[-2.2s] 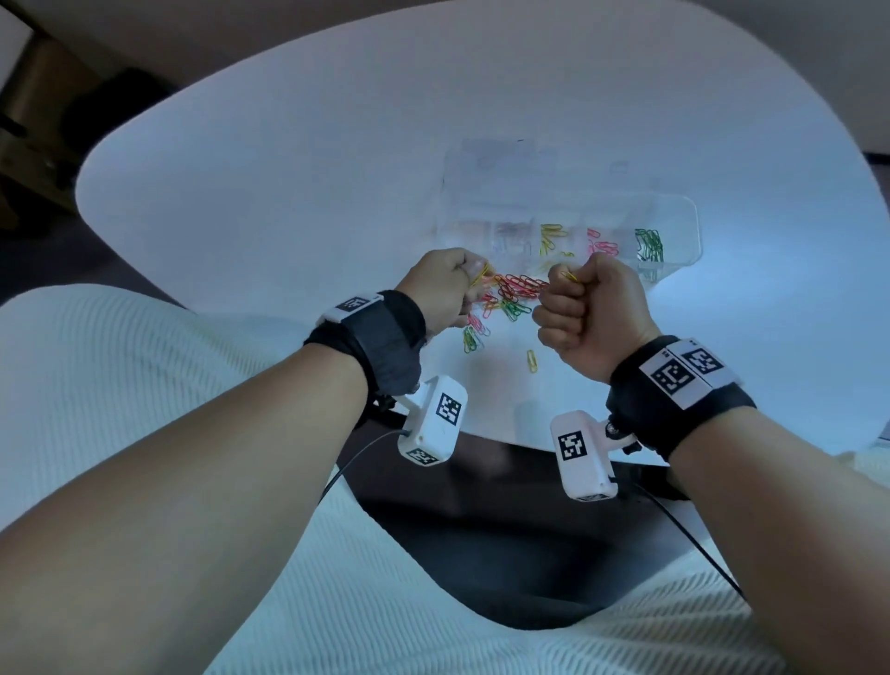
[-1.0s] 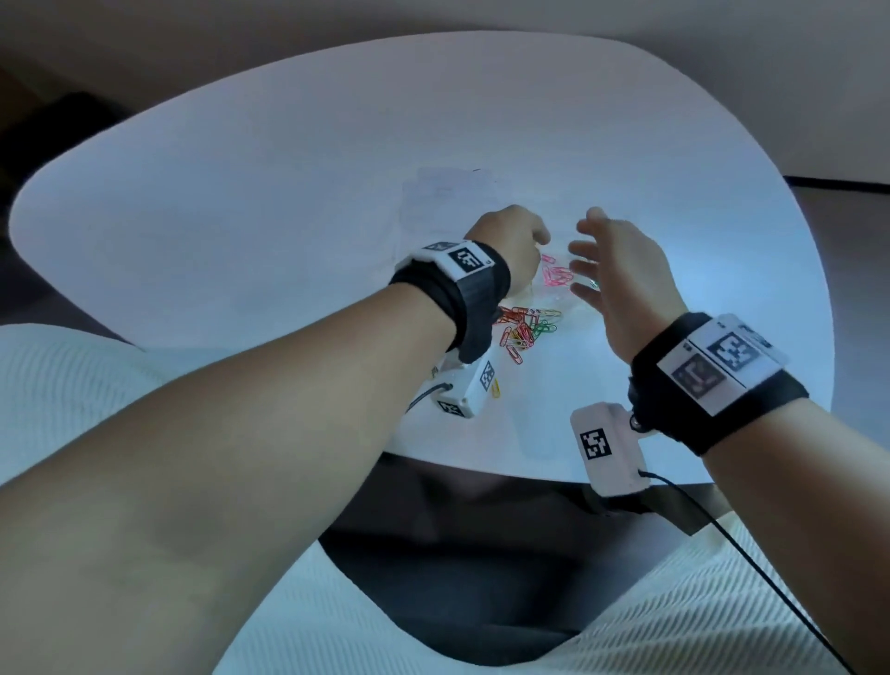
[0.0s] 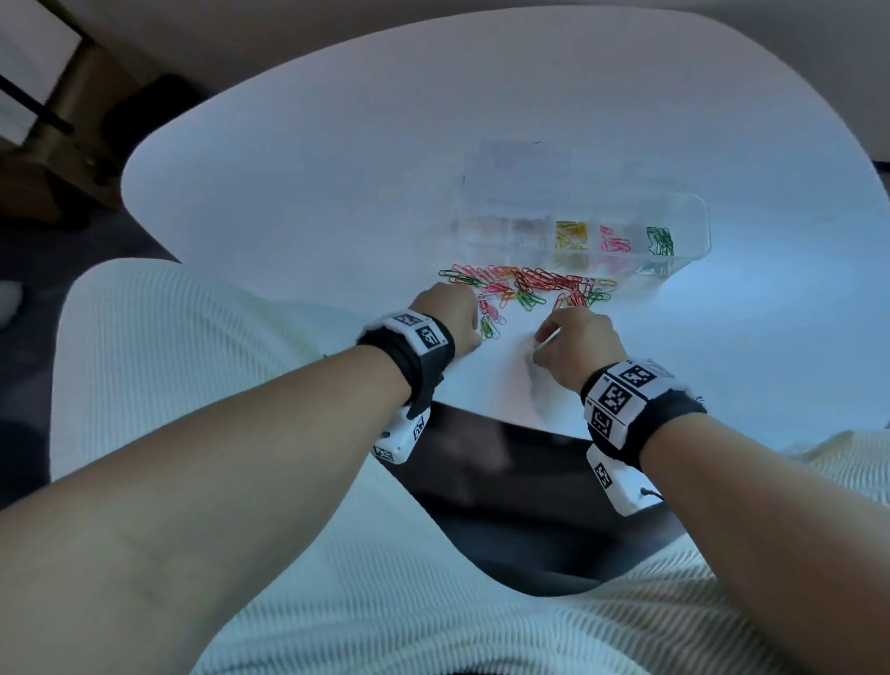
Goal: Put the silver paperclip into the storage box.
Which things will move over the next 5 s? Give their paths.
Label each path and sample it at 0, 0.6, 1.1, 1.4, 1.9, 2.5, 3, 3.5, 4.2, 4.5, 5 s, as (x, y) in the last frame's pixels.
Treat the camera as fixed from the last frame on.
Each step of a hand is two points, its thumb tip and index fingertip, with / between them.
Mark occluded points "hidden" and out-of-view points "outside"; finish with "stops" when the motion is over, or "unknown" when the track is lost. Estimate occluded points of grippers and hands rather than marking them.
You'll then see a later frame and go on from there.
yellow paperclip: hidden (564, 316) (567, 319) hidden hidden hidden hidden (646, 256) hidden hidden hidden
green paperclip: (487, 328) (501, 326) (504, 336) (534, 341) stops
left hand: (472, 332)/(471, 334) (486, 332)/(484, 320) (491, 330)/(498, 316) (490, 328)/(496, 316) (500, 326)/(500, 319) (498, 335)/(501, 324) (499, 336)/(502, 325) (530, 291)/(532, 286) (591, 221)/(595, 201) (559, 271)/(573, 273) (549, 324)/(570, 315)
right hand: (537, 351)/(539, 340) (568, 324)/(566, 323) (567, 331)/(561, 318) (565, 341)/(557, 327) (577, 333)/(561, 329) (571, 305)/(563, 304) (565, 301)/(568, 307) (650, 240)/(652, 236) (663, 165)/(648, 168) (630, 295)/(614, 297) (595, 307)/(592, 296)

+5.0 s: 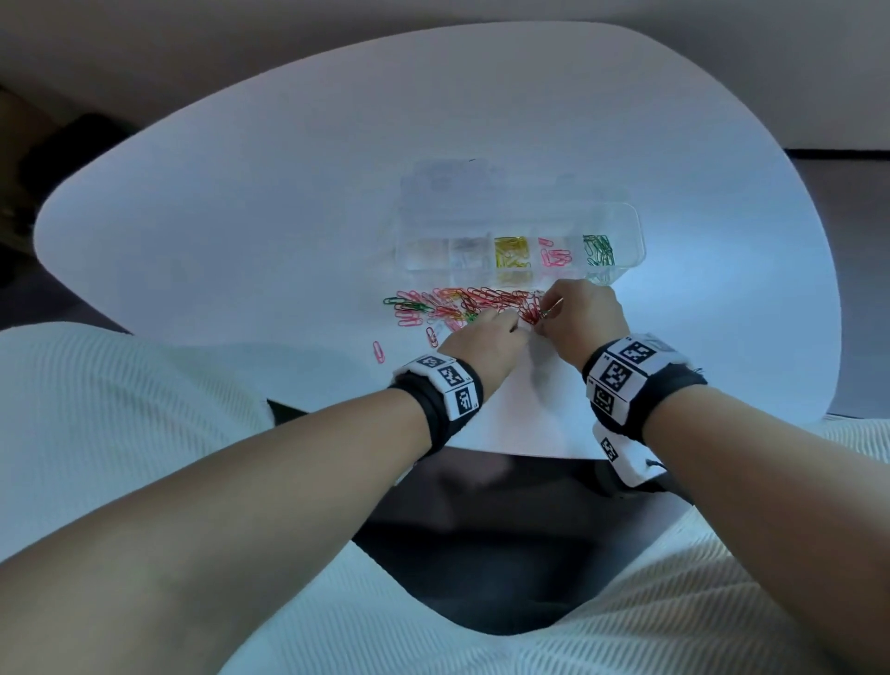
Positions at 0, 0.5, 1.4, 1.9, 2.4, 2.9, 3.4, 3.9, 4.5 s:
left hand: (500, 344)/(521, 331) (490, 343)/(491, 338) (496, 293)/(511, 283) (481, 271)/(488, 290) (507, 317)/(502, 312) (487, 316)/(487, 312) (461, 288)/(456, 307) (467, 298)/(492, 299) (476, 291)/(505, 299)
right hand: (544, 322)/(540, 311) (543, 320)/(539, 319) (567, 291)/(575, 301) (575, 242)/(516, 270) (530, 312)/(520, 314) (527, 322)/(528, 318) (520, 328)/(516, 324) (541, 292)/(545, 295) (560, 289)/(569, 289)

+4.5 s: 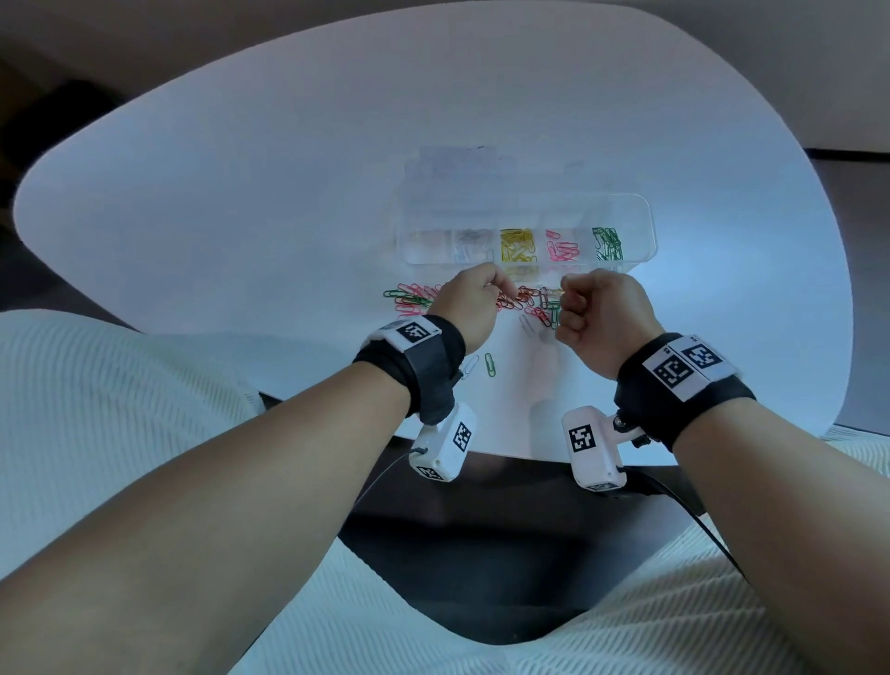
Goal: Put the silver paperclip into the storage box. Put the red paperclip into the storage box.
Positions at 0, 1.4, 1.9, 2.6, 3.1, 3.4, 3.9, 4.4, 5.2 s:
left hand: (481, 288)/(512, 297) (527, 287)/(536, 304) (527, 288)/(527, 302) (482, 297)/(518, 292) (354, 227)/(390, 210) (404, 198)/(427, 189) (420, 205)/(447, 205) (465, 308)/(480, 295) (484, 315)/(486, 291)
right hand: (569, 289)/(579, 290) (558, 280)/(538, 273) (546, 280)/(528, 270) (589, 276)/(585, 225) (449, 214)/(426, 181) (465, 147)/(450, 172) (552, 283)/(538, 288) (534, 308)/(534, 303) (558, 298)/(553, 298)

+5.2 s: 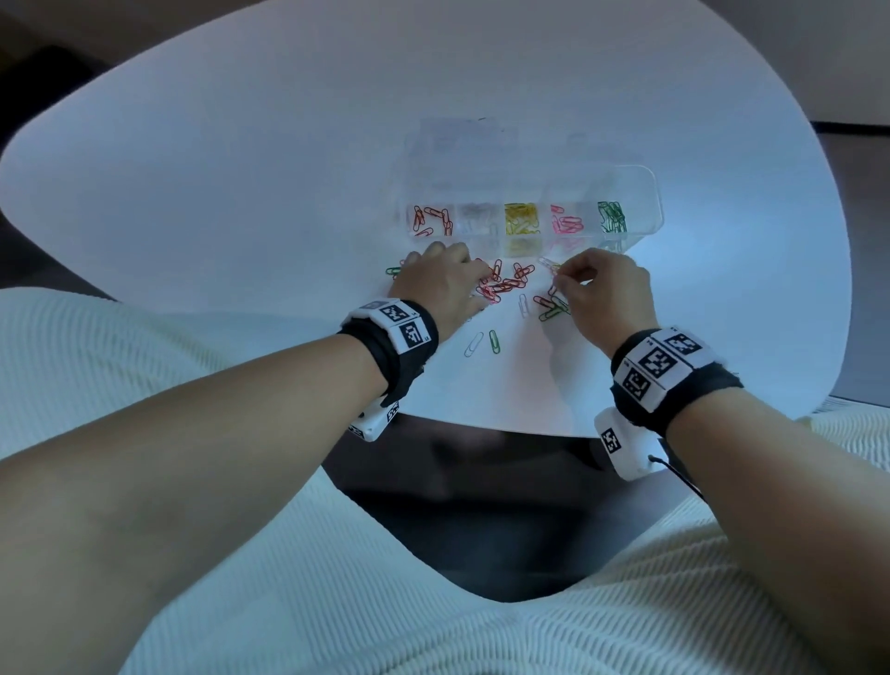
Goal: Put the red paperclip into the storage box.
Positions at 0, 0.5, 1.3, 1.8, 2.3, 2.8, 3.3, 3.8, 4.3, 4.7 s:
left hand: (489, 292)/(490, 268) (476, 287)/(480, 289) (489, 294)/(494, 284) (489, 306)/(495, 302) (453, 245)/(455, 262) (398, 280)/(402, 277) (393, 324)/(368, 323) (411, 281)/(414, 297) (457, 262)/(457, 263) (531, 228)/(535, 259)
right hand: (563, 274)/(558, 274) (560, 278)/(546, 270) (559, 288)/(550, 278) (554, 292)/(545, 283) (531, 271)/(550, 289) (428, 316)/(449, 314) (461, 306)/(468, 308) (540, 288)/(558, 294) (553, 269)/(562, 261) (606, 112)/(581, 160)

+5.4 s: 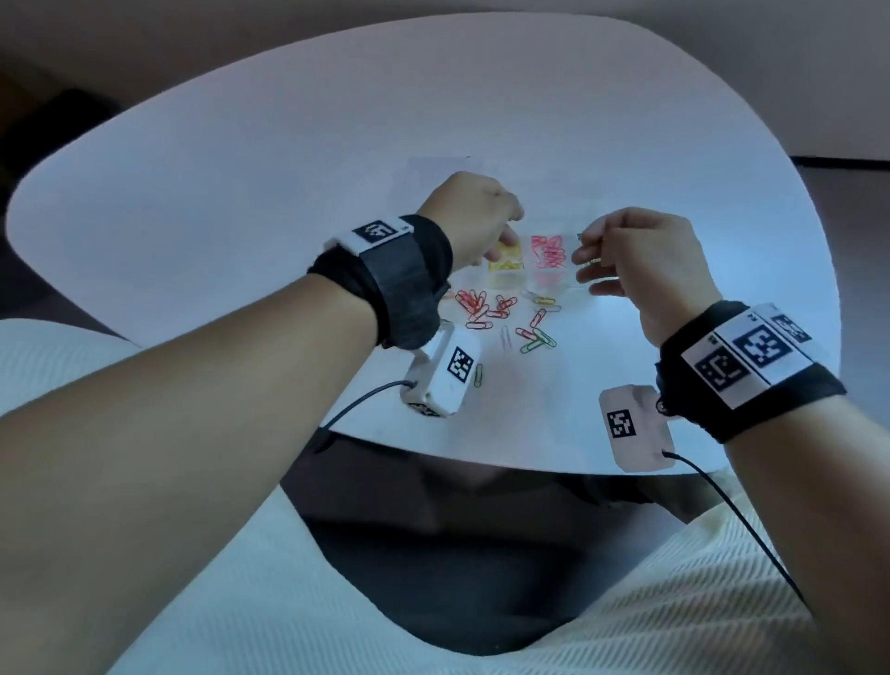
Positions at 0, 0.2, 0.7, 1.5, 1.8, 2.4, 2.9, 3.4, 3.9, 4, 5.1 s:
bunch of green paperclips: (538, 341) (538, 341) (538, 341) (538, 341) (538, 341) (527, 346) (536, 332) (548, 313) hidden hidden (602, 245)
left hand: (510, 202)/(522, 216) (470, 286)/(487, 292) (490, 378)/(489, 370) (420, 314)/(459, 312) (441, 318)/(442, 326) (457, 332)/(454, 327) (442, 244)/(486, 279) (463, 311)/(489, 289) (476, 322)/(474, 317) (478, 329)/(476, 320) (581, 227)/(590, 237)
right hand: (614, 255)/(587, 241) (579, 301)/(554, 310) (553, 334)/(538, 329) (541, 334)/(542, 317) (541, 332)/(539, 326) (531, 338)/(527, 337) (538, 330)/(536, 343) (552, 265)/(507, 292) (546, 289)/(560, 321) (540, 294)/(558, 326) (613, 152)/(605, 196)

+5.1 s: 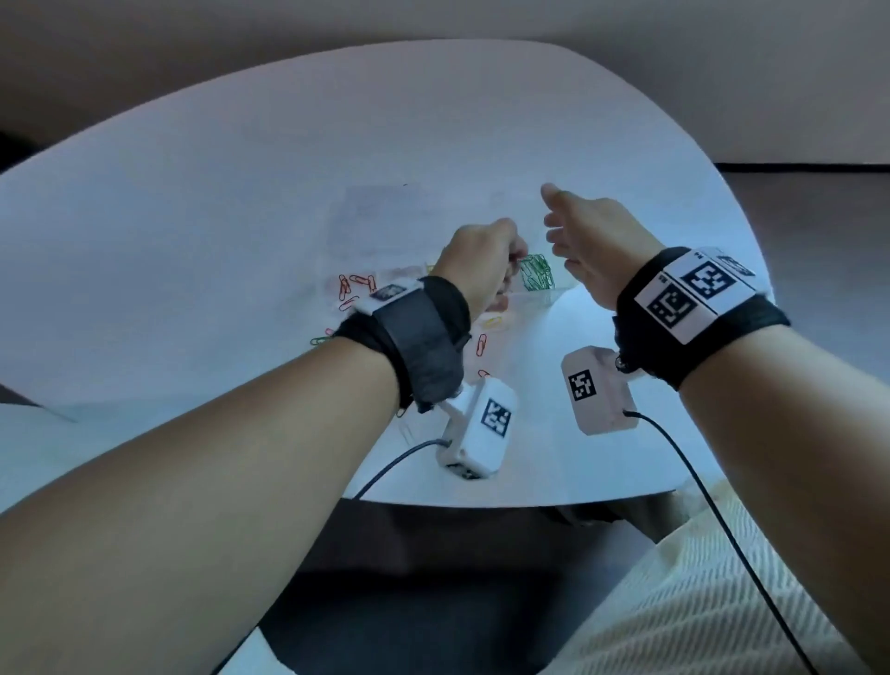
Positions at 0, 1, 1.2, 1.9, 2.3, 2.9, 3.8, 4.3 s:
left hand: (514, 254)/(521, 265) (404, 369)/(418, 367) (409, 394)/(408, 382) (400, 410)/(409, 399) (409, 365)/(424, 357) (419, 361)/(414, 367) (429, 303)/(444, 297) (414, 306)/(408, 327)
right hand: (539, 177)/(541, 218) (485, 376)/(486, 363) (486, 365)/(481, 355) (477, 373)/(478, 370) (490, 354)/(473, 350) (472, 363)/(487, 351) (508, 340)/(525, 340) (467, 331)/(449, 321)

